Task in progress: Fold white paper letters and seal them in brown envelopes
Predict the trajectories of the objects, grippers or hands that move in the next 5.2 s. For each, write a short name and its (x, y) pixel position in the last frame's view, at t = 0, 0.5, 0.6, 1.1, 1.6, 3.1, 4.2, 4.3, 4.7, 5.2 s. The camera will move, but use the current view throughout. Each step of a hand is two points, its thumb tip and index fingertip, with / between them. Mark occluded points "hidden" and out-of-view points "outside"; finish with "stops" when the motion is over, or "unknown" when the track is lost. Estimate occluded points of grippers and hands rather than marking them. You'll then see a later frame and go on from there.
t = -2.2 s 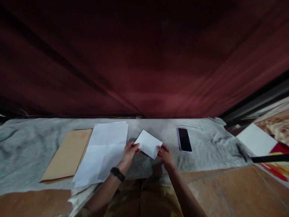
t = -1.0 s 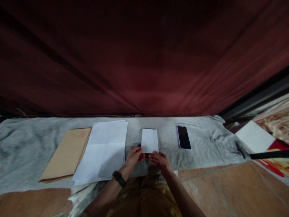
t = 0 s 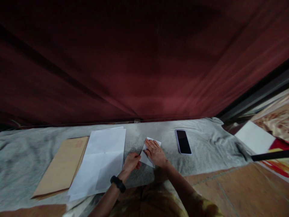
folded white paper: (150, 152) (150, 151) (150, 151) (151, 152) (151, 152) (147, 152) (147, 152) (148, 152) (151, 154) (152, 157)
left hand: (141, 157)/(141, 161) (140, 157)/(141, 160) (141, 157)/(141, 160) (143, 157)/(143, 159) (141, 156)/(139, 161) (139, 162)/(141, 156) (141, 157)/(139, 158) (141, 157)/(139, 159) (140, 162)/(144, 162) (141, 163)/(140, 155)
right hand: (146, 152)/(144, 143) (146, 156)/(146, 145) (147, 160)/(146, 149) (160, 152)/(160, 143) (161, 147)/(160, 147) (146, 159)/(146, 148) (158, 155)/(158, 146) (159, 155)/(159, 146) (161, 147)/(154, 151) (155, 157)/(155, 155)

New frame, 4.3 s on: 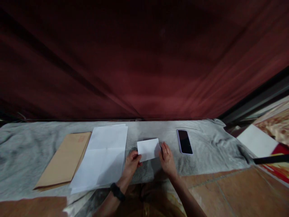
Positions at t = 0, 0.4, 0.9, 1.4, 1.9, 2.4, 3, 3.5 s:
folded white paper: (149, 149) (153, 151) (154, 155) (148, 166) (149, 157) (151, 154) (150, 155) (147, 158)
left hand: (142, 154)/(141, 156) (142, 159)/(145, 159) (143, 160)/(142, 152) (139, 153)/(138, 156) (144, 162)/(143, 162) (144, 161)/(143, 165) (134, 152)/(141, 155) (141, 160)/(140, 162)
right hand: (160, 153)/(160, 145) (163, 145)/(155, 149) (157, 155)/(156, 153) (151, 160)/(149, 160) (154, 154)/(153, 154) (161, 150)/(154, 151) (154, 157)/(154, 155) (159, 152)/(159, 155)

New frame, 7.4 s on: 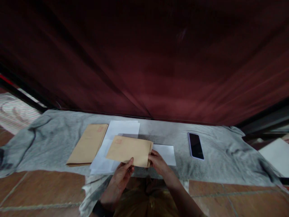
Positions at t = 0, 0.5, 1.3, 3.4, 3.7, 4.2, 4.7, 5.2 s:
folded white paper: (163, 155) (163, 155) (163, 155) (163, 155) (163, 155) (163, 154) (163, 154) (168, 151)
brown envelope: (130, 151) (133, 155) (132, 158) (135, 157) (131, 156) (131, 157) (129, 156) (129, 156)

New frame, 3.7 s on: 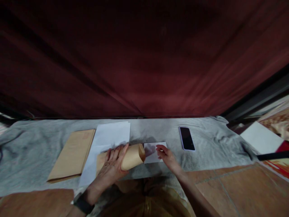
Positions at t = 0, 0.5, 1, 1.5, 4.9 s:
brown envelope: (121, 160) (121, 161) (120, 161) (119, 160) (127, 161)
left hand: (123, 167)/(127, 145) (124, 168)/(128, 147) (123, 167)/(128, 147) (123, 167)/(127, 146) (134, 173)/(136, 148)
right hand: (158, 150)/(156, 148) (163, 153)/(169, 146) (163, 151)/(164, 149) (168, 150)/(167, 148) (154, 155)/(154, 156)

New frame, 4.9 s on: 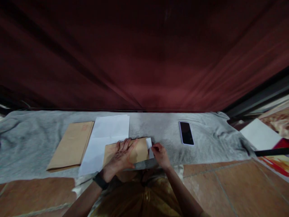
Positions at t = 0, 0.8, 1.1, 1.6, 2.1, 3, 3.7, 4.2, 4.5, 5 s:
brown envelope: (126, 153) (127, 152) (127, 151) (127, 152) (127, 152) (149, 135) (146, 139) stops
left hand: (132, 165)/(135, 141) (132, 165)/(135, 141) (132, 166)/(135, 142) (132, 165)/(136, 144) (134, 165)/(137, 147) (137, 150)/(132, 142) (142, 154)/(140, 150) (141, 158)/(142, 153) (144, 169)/(151, 161) (147, 170)/(151, 158)
right hand: (153, 148)/(152, 149) (150, 150)/(146, 150) (150, 149)/(147, 150) (150, 150)/(148, 149) (148, 147)/(146, 146) (156, 148)/(157, 146) (156, 161)/(153, 156) (156, 155)/(154, 156) stops

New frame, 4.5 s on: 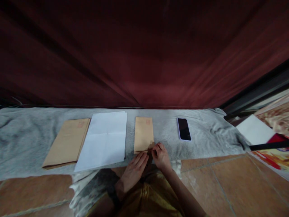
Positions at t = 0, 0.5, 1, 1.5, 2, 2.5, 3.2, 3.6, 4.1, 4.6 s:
brown envelope: (144, 134) (144, 135) (144, 135) (144, 134) (145, 134) (144, 134) (146, 132) (157, 128) (150, 134) (151, 134)
left hand: (141, 165)/(149, 157) (145, 166)/(148, 154) (140, 167)/(145, 154) (142, 165)/(143, 152) (141, 165)/(140, 152) (135, 159)/(138, 151) (150, 150)/(143, 138) (150, 148)/(148, 147) (150, 152)/(148, 154) (150, 151)/(147, 152)
right hand: (154, 151)/(152, 152) (154, 150)/(152, 150) (140, 167)/(140, 153) (146, 167)/(147, 152) (152, 164)/(154, 151) (143, 165)/(144, 152) (152, 155)/(148, 145) (162, 144)/(159, 144) (157, 148)/(156, 150) unknown

